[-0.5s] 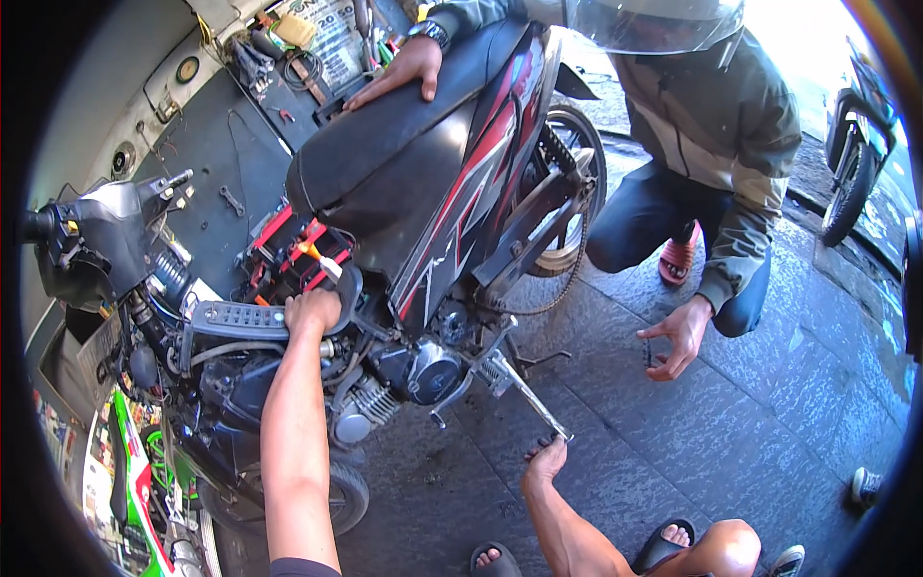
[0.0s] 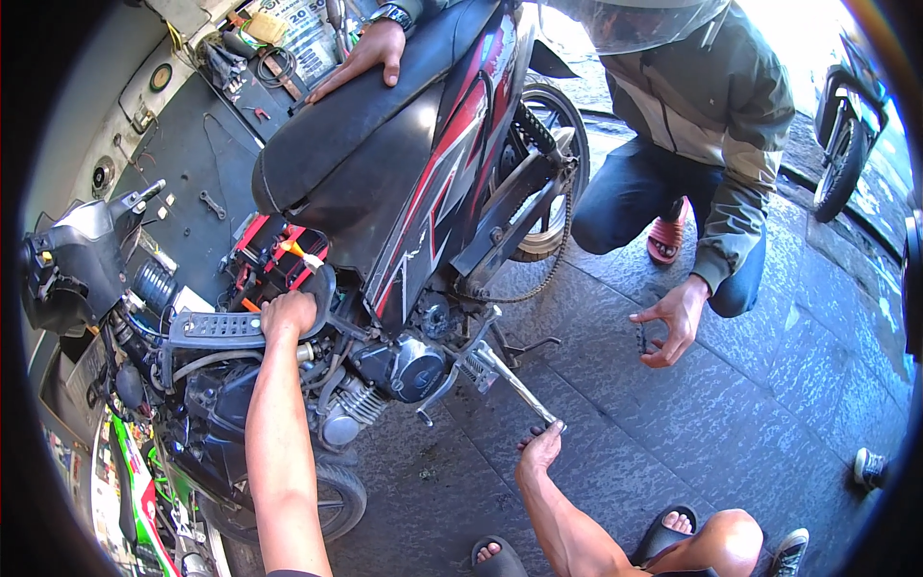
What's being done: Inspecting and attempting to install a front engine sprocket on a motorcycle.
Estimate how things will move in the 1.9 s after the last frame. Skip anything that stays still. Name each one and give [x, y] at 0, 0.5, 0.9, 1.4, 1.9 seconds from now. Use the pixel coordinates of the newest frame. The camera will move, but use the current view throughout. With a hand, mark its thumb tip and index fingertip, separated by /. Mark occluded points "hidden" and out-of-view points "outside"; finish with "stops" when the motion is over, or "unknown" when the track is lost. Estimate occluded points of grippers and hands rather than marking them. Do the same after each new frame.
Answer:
small dark metal sprocket: [537, 431] [511, 456] [543, 455] [539, 466] [562, 436]
left hand: [303, 296]/[298, 306] [364, 331]/[354, 319] [312, 565]/[320, 568] [212, 506]/[204, 504] [212, 506]/[191, 501]
right hand: [561, 422]/[544, 424] [514, 438]/[511, 444] [532, 445]/[533, 447] [530, 466]/[533, 464] [549, 442]/[566, 426]

